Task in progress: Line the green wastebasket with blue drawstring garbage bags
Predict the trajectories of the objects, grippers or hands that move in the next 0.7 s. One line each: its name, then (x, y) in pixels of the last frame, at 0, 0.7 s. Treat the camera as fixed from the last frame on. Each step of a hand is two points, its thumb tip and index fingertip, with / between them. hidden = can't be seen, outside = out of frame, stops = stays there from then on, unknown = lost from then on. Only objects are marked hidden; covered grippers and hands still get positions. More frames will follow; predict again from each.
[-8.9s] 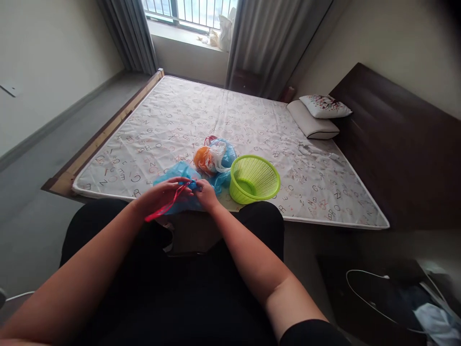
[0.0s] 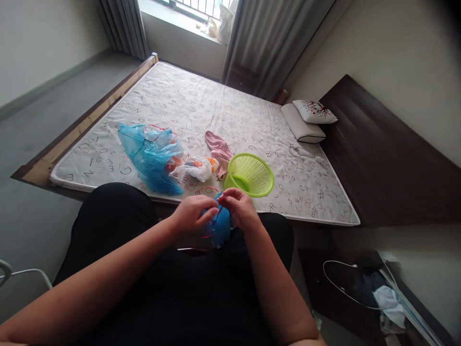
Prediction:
thin blue drawstring garbage bag: (219, 224) (226, 216)
left hand: (218, 209)/(215, 211) (226, 202)/(223, 195)
right hand: (222, 195)/(224, 195) (231, 195)/(232, 193)

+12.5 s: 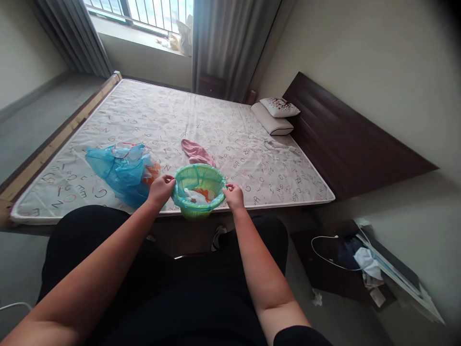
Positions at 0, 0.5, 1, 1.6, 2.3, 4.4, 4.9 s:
thin blue drawstring garbage bag: (199, 187) (194, 186) (184, 183) (173, 181) (179, 190) (184, 180) (192, 179)
orange and white plastic bag: (197, 196) (192, 198) (190, 193) (180, 183) (180, 188) hidden hidden
green plastic wastebasket: (199, 191) (193, 189) (186, 167) stops
left hand: (176, 181)/(174, 181) (180, 187)/(182, 187) (188, 178)/(190, 174) (187, 180)/(183, 175) (155, 159)/(154, 155) (185, 148)/(181, 157) (201, 174)/(204, 171)
right hand: (223, 189)/(225, 186) (209, 193)/(211, 191) (206, 185)/(207, 181) (196, 186)/(196, 182) (223, 178)/(225, 177) unknown

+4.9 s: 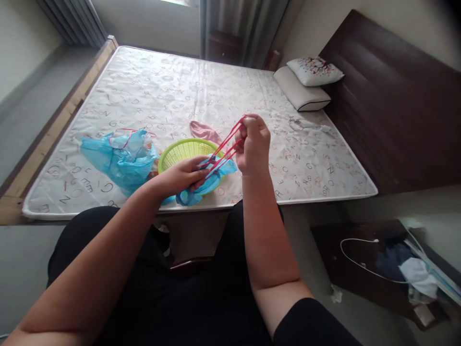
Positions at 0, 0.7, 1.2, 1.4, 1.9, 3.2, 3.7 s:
thin blue drawstring garbage bag: (201, 183) (199, 182) (190, 183) (199, 183) (192, 188) (190, 183) (182, 191)
left hand: (214, 177)/(217, 169) (209, 160)/(213, 148) (192, 159)/(198, 158) (212, 163)/(214, 164) (211, 161)/(206, 174) (196, 150)/(194, 153) (191, 146)/(192, 147)
right hand: (238, 106)/(235, 118) (223, 108)/(215, 133) (239, 107)/(241, 116) (209, 117)/(215, 127) (196, 150)/(203, 154) (207, 128)/(214, 134) (183, 178)/(189, 178)

